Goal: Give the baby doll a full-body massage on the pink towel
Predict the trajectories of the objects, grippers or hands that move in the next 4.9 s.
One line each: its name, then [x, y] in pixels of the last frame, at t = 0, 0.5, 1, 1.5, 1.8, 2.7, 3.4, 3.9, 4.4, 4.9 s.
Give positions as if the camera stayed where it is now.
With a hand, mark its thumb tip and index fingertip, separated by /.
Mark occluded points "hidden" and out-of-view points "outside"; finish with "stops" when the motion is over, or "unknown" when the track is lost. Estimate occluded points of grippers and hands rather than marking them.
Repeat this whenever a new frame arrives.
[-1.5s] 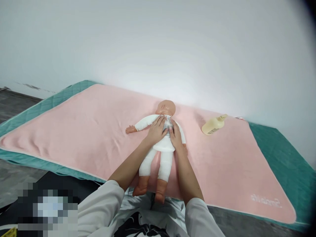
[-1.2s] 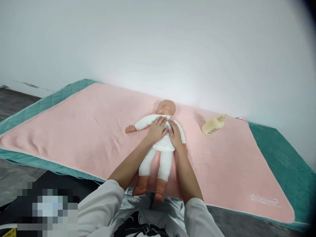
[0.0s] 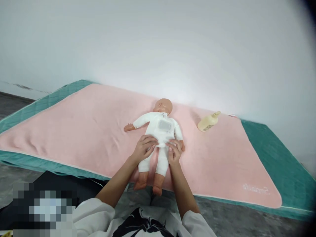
left hand: [154, 145]/[158, 145] [156, 143]/[160, 145] [156, 143]/[159, 144] [156, 144]/[161, 141] [156, 142]/[161, 141] [155, 135]/[159, 135] [159, 133]/[161, 136] [158, 131]/[160, 132] stops
right hand: [170, 148]/[165, 145] [168, 144]/[163, 146] [168, 143]/[163, 145] [169, 144]/[163, 142] [168, 143]/[162, 141] [169, 144]/[165, 137] [169, 139]/[164, 138] [169, 136]/[165, 131] [169, 135]/[164, 132] [169, 135]/[166, 130]

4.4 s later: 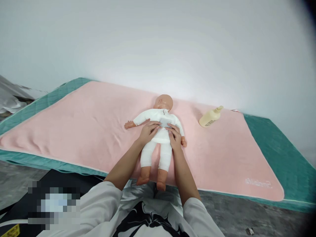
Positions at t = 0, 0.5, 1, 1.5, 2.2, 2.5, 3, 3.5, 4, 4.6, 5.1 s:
left hand: [159, 127]/[162, 128] [158, 127]/[162, 126] [160, 128]/[163, 123] [163, 121]/[166, 120] [163, 121]/[165, 122] [161, 121]/[165, 120] [161, 121]/[165, 119] [161, 120]/[165, 119] [158, 120]/[162, 119] [154, 142]/[160, 141] [156, 141]/[160, 141]
right hand: [170, 131]/[165, 128] [171, 132]/[167, 126] [170, 131]/[168, 123] [170, 125]/[169, 119] [168, 123]/[165, 120] [168, 124]/[165, 119] [167, 125]/[166, 117] unknown

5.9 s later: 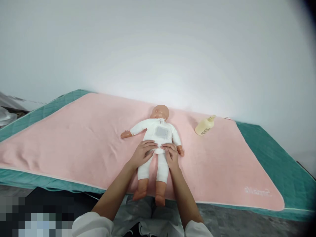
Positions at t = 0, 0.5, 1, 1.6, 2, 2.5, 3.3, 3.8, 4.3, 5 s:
left hand: [154, 151]/[159, 148] [153, 151]/[158, 146] [154, 150]/[158, 143] [157, 148]/[159, 143] [161, 142]/[162, 140] [159, 141]/[162, 140] [157, 141]/[161, 133] [157, 140]/[161, 134] [159, 133]/[161, 129] [160, 132]/[163, 131]
right hand: [166, 149]/[161, 147] [167, 149]/[161, 146] [167, 148]/[161, 143] [165, 144]/[160, 142] [165, 140]/[160, 138] [165, 140]/[160, 139] [167, 141]/[163, 134] [166, 140]/[162, 134] [167, 138]/[164, 132] [165, 133]/[160, 131]

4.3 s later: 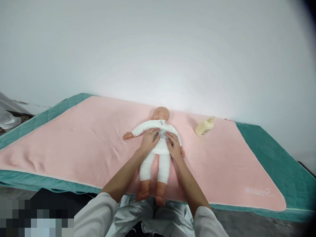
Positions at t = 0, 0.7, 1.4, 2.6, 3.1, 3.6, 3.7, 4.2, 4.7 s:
left hand: [160, 135]/[162, 130] [161, 133]/[164, 132] [161, 133]/[164, 128] [153, 145]/[158, 145] [155, 148]/[157, 151] [154, 147]/[157, 150] [153, 147]/[157, 149] [156, 147]/[159, 146] [156, 146]/[159, 146]
right hand: [168, 139]/[164, 133] [166, 134]/[161, 132] [165, 134]/[162, 129] [170, 148]/[165, 144] [166, 151]/[161, 151] [166, 151]/[161, 150] [166, 151]/[161, 150] [167, 149]/[162, 145] unknown

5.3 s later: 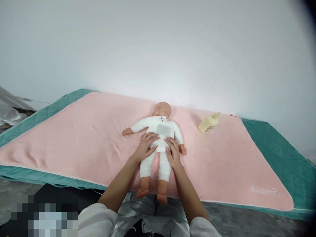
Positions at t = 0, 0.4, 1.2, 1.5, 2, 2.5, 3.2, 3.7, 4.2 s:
left hand: [157, 146]/[160, 139] [157, 144]/[160, 139] [160, 137]/[164, 135] [159, 137]/[163, 137] [159, 137]/[163, 137] [158, 138]/[163, 134] [158, 136]/[162, 132] [160, 129]/[163, 128] [159, 130]/[163, 129]
right hand: [167, 148]/[164, 140] [167, 147]/[164, 140] [170, 137]/[165, 135] [168, 138]/[164, 136] [168, 137]/[164, 136] [169, 138]/[166, 132] [169, 136]/[165, 131] [168, 130]/[165, 126] [168, 131]/[164, 127]

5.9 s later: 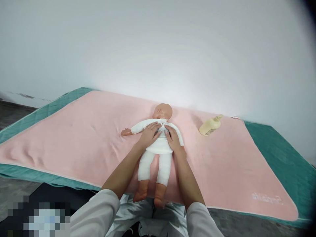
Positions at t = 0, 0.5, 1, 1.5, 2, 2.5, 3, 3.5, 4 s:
left hand: [161, 132]/[163, 126] [155, 139]/[160, 137] [156, 149]/[160, 151] [157, 148]/[157, 152] [155, 149]/[160, 148] [156, 147]/[161, 147] [157, 147]/[161, 147] [155, 143]/[160, 142] [156, 142]/[160, 142]
right hand: [166, 132]/[164, 125] [172, 140]/[169, 134] [169, 152]/[162, 150] [167, 149]/[161, 151] [169, 150]/[163, 146] [168, 148]/[162, 147] [168, 148]/[162, 147] [169, 147]/[164, 142] [168, 145]/[163, 142]

